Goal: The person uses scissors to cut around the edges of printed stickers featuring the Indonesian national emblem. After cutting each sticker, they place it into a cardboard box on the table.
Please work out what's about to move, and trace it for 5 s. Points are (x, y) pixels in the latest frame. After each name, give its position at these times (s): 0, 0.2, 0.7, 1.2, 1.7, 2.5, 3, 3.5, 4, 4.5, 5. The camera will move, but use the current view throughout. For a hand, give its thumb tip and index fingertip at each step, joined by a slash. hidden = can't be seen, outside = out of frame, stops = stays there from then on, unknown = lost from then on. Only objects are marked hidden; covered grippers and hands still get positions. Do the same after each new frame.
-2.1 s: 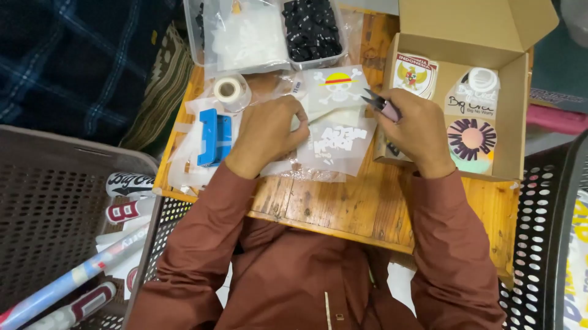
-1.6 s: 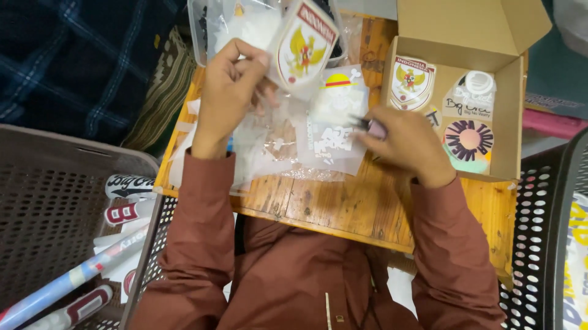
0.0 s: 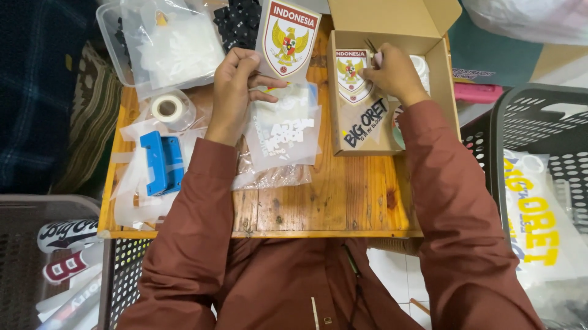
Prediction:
Indonesia emblem sticker on translucent backing: (289, 40) (287, 41) (311, 49) (315, 76) (306, 79) (310, 67) (307, 96) (260, 45) (278, 52) (282, 56) (284, 57)
small snip scissors with mauve handle: (376, 55) (373, 58) (376, 50) (359, 75) (370, 70) (371, 73) (375, 71) (320, 98) (319, 102) stops
left hand: (256, 56)/(259, 63) (257, 57)/(260, 62) (280, 66)/(277, 70) (308, 84)/(301, 62) (309, 90)/(292, 83) (300, 79)/(296, 63) (314, 100)/(312, 94) (283, 67)/(275, 59) (297, 79)/(289, 62) (302, 82)/(293, 62) (303, 83)/(292, 63)
right hand: (363, 72)/(379, 67) (356, 75)/(379, 69) (351, 48)/(358, 58) (328, 84)/(348, 80) (336, 74)/(361, 75) (338, 75)/(361, 74) (350, 66)/(364, 75) (324, 85)/(309, 96) (324, 92)/(310, 105) stops

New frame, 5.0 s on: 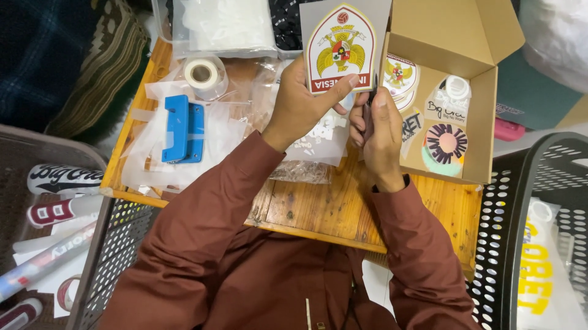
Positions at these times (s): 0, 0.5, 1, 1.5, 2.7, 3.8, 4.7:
Indonesia emblem sticker on translucent backing: (342, 50) (342, 50) (341, 50) (345, 56) (351, 63) (342, 57) (357, 72)
small snip scissors with mauve handle: (369, 108) (369, 108) (369, 107) (373, 106) (379, 106) (381, 105) (387, 102)
left hand: (356, 82)/(348, 58) (355, 82)/(347, 60) (356, 83)/(347, 59) (359, 88)/(351, 66) (365, 98)/(354, 66) (351, 79)/(344, 54) (358, 89)/(356, 64)
right hand: (380, 95)/(358, 107) (379, 96)/(359, 109) (379, 95)/(361, 109) (382, 95)/(366, 110) (385, 94)/(374, 108) (389, 95)/(382, 97) (394, 91)/(386, 98)

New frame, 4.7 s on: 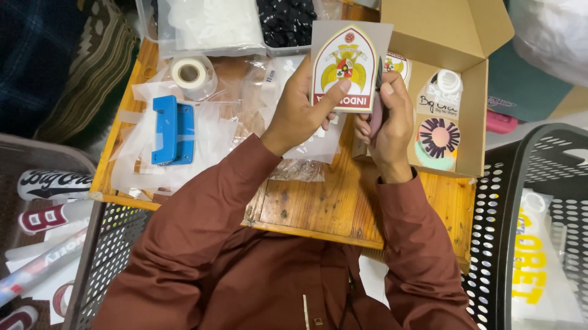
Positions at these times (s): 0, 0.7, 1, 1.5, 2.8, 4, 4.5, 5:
Indonesia emblem sticker on translucent backing: (346, 68) (346, 74) (346, 75) (347, 77) (347, 81) stops
small snip scissors with mauve handle: (378, 97) (381, 86) stops
left hand: (348, 84)/(345, 59) (353, 93)/(348, 66) (354, 94)/(347, 65) (354, 96)/(348, 65) stops

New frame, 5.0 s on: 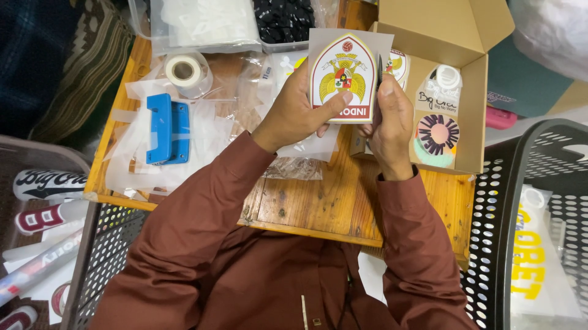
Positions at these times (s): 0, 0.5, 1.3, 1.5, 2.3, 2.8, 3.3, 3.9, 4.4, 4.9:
Indonesia emblem sticker on translucent backing: (345, 78) (344, 79) (345, 81) (339, 77) (342, 85) (341, 86) (340, 88) (340, 89) (336, 90) (336, 93)
small snip scissors with mauve handle: (379, 84) (378, 84) (378, 85) (372, 91) (374, 82) (372, 84) (371, 84) (370, 84) (366, 84) (365, 85)
left hand: (351, 96)/(346, 66) (351, 97)/(345, 70) (351, 99)/(351, 79) (348, 83)/(347, 80) (353, 91)/(350, 90) (352, 88)/(347, 85) (354, 85)/(351, 80) (353, 86)/(351, 83) (350, 84)/(345, 83) (351, 86)/(346, 86)
right hand: (383, 85)/(372, 99) (384, 83)/(368, 96) (384, 82)/(376, 104) (377, 83)/(359, 95) (386, 82)/(365, 98) (382, 84)/(356, 90) (382, 88)/(353, 85) (380, 85)/(358, 99) (375, 85)/(354, 99) (375, 85)/(356, 103)

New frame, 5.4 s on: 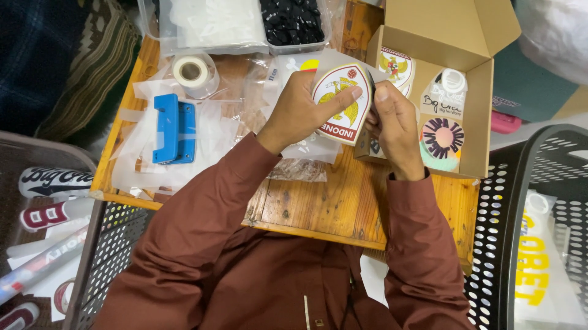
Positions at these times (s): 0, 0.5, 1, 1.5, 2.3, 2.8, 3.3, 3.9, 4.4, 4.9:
Indonesia emblem sticker on translucent backing: (342, 99) (342, 101) (342, 101) (343, 104) (342, 104) (343, 107) (343, 108) stops

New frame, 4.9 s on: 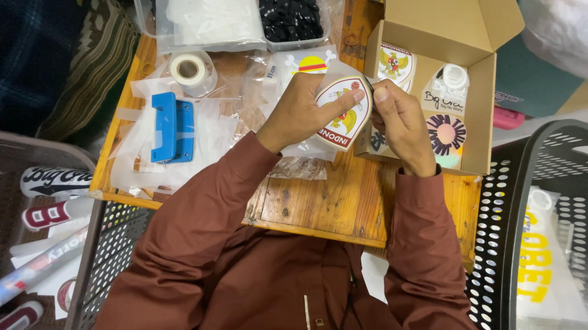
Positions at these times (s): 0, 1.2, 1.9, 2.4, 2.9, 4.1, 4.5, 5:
Indonesia emblem sticker on translucent backing: (344, 108) (344, 111) (343, 109) (345, 111) (354, 89) (322, 50) (319, 51) (328, 60)
small snip scissors with mauve handle: (371, 90) (371, 91) (411, 82) (399, 85) (413, 78) (383, 90) (364, 102) (366, 102)
left hand: (361, 95)/(356, 97) (362, 101)/(355, 102) (363, 98)/(356, 98) (362, 99)/(356, 106) (361, 104)/(354, 94) (352, 75)/(342, 71) (349, 66)/(334, 64) (357, 79)/(344, 76)
right hand: (381, 90)/(362, 107) (381, 91)/(362, 108) (424, 72)/(394, 77) (373, 83)/(372, 81) (390, 77)/(389, 81) (394, 77)/(367, 74) (375, 87)/(349, 88) (377, 89)/(353, 92)

